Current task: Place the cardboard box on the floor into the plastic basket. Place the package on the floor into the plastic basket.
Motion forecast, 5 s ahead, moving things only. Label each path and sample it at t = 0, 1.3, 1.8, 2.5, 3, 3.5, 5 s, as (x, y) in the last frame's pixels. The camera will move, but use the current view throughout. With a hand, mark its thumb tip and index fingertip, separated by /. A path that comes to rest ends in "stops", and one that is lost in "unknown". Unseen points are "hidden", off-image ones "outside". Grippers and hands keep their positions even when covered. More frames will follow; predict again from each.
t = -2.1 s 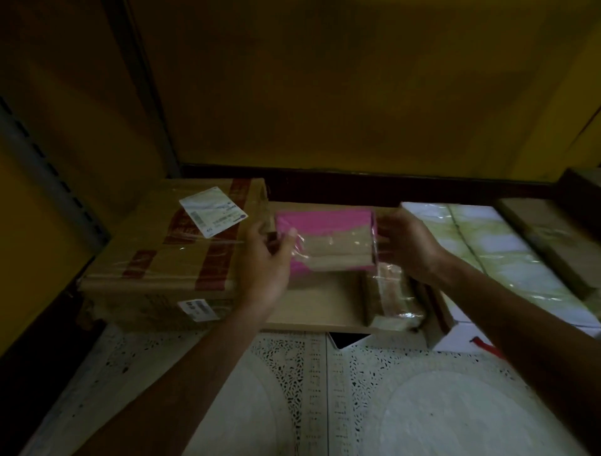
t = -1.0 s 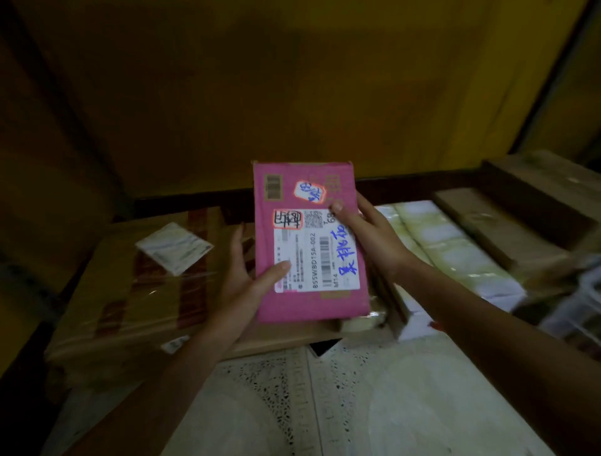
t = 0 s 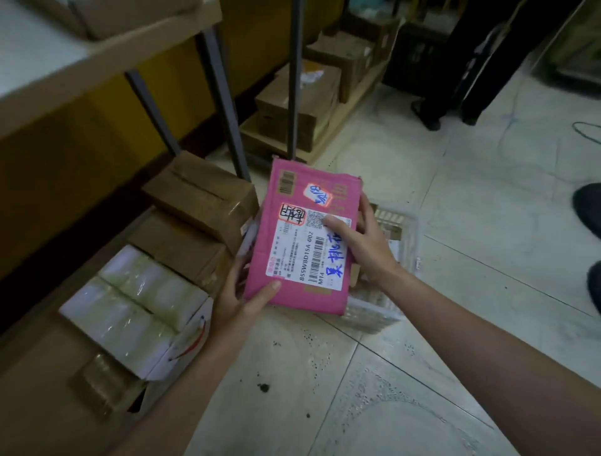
pink box with shipping label: (305, 235) (311, 255) (307, 247) (288, 246) (290, 251) stops
small tape-wrapped package: (105, 384) (105, 384) (105, 384) (105, 384) (105, 384) (105, 384) (40, 402)
left hand: (278, 284)/(261, 254) (283, 237)/(280, 227) (283, 254)/(272, 240) (266, 267)/(258, 241) (221, 266)/(203, 248) (105, 371)/(74, 368) (76, 427)/outside
right hand: (323, 221)/(351, 189) (343, 279)/(354, 281) (331, 267)/(337, 274) (306, 264)/(315, 271) (271, 212)/(274, 191) (113, 297)/(110, 262) (46, 398)/(48, 387)

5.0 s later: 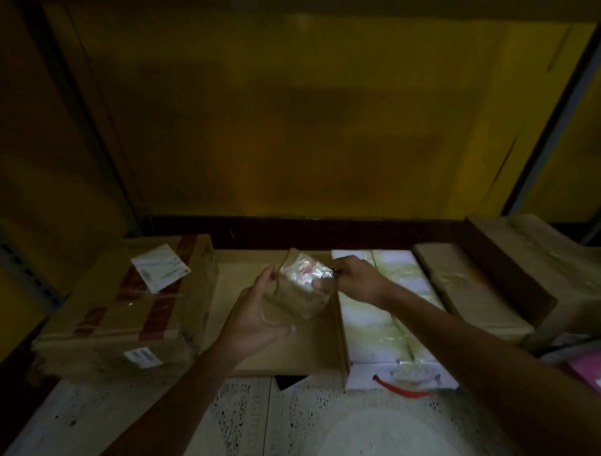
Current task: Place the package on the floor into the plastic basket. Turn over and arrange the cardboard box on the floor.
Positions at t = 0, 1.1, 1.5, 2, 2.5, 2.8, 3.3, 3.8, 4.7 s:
small tape-wrapped package: (302, 284) (475, 246) outside outside outside outside hidden hidden hidden
white taped box with red handle: (390, 318) (390, 318) (390, 318) (390, 318) (390, 318) (390, 318) (390, 318) (387, 316) (326, 311)
left hand: (300, 329)/(286, 263) (468, 284)/(449, 259) outside outside outside outside (596, 347)/outside (371, 352)/(349, 308) (293, 336)/(264, 284)
right hand: (314, 283)/(316, 280) (522, 272)/(536, 248) outside unknown

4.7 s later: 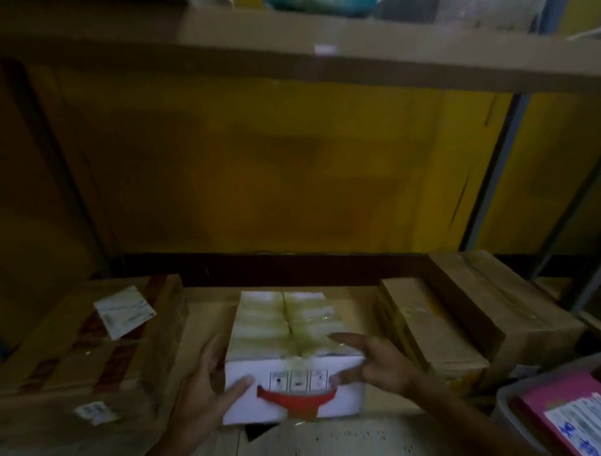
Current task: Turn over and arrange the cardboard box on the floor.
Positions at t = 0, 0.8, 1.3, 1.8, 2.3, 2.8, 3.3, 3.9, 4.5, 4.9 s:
white taped box with red handle: (291, 353) (318, 279) (341, 272) (299, 352) (302, 356) stops
narrow brown box with yellow tape: (427, 331) (427, 331) (427, 331) (427, 331) (420, 333) (407, 336) (399, 337) (413, 303) (431, 328) (441, 325)
left hand: (255, 381)/(228, 327) (276, 273)/(273, 267) (293, 294)/(289, 272) (264, 349)/(253, 343) (354, 346)/(350, 316) (415, 388)/(390, 355) (358, 365)/(314, 343) (399, 337)/(371, 302) (433, 332)/(399, 287) (442, 332)/(409, 289)
right hand: (331, 383)/(325, 338) (361, 240)/(366, 212) (378, 246)/(391, 233) (329, 362)/(334, 353) (421, 345)/(430, 319) (428, 366)/(420, 344) (421, 373)/(416, 337) (464, 282)/(456, 277) (453, 289)/(452, 267) (462, 294)/(462, 274)

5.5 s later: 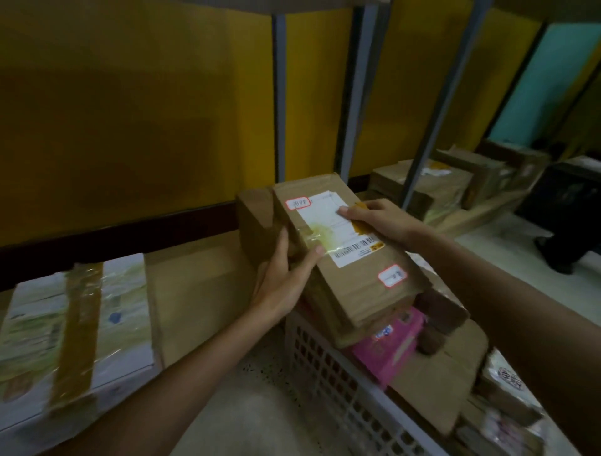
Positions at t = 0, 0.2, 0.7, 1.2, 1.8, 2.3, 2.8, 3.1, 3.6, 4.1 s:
narrow brown box with yellow tape: (349, 256) (375, 264) (450, 232) (597, 380) (512, 374) (502, 377) hidden hidden hidden hidden
larger brown box with taped seam: (258, 221) (258, 221) (258, 221) (258, 221) (258, 221) (258, 221) (288, 229) (226, 255) (220, 255) (225, 222)
left hand: (321, 242)/(289, 216) (355, 257)/(314, 229) (428, 221)/(383, 189) (564, 336)/(551, 283) (537, 447)/(547, 367) (366, 295)/(364, 270) (251, 278)/(238, 251) (226, 284)/(199, 258) (201, 299)/(189, 286) (216, 226)/(190, 209)
right hand: (338, 209)/(341, 220) (366, 221)/(365, 230) (441, 183)/(438, 197) (595, 314)/outside (532, 335)/(550, 317) (411, 250)/(419, 216) (290, 253)/(284, 223) (228, 272)/(223, 246) (256, 257)/(250, 230) (259, 178)/(260, 165)

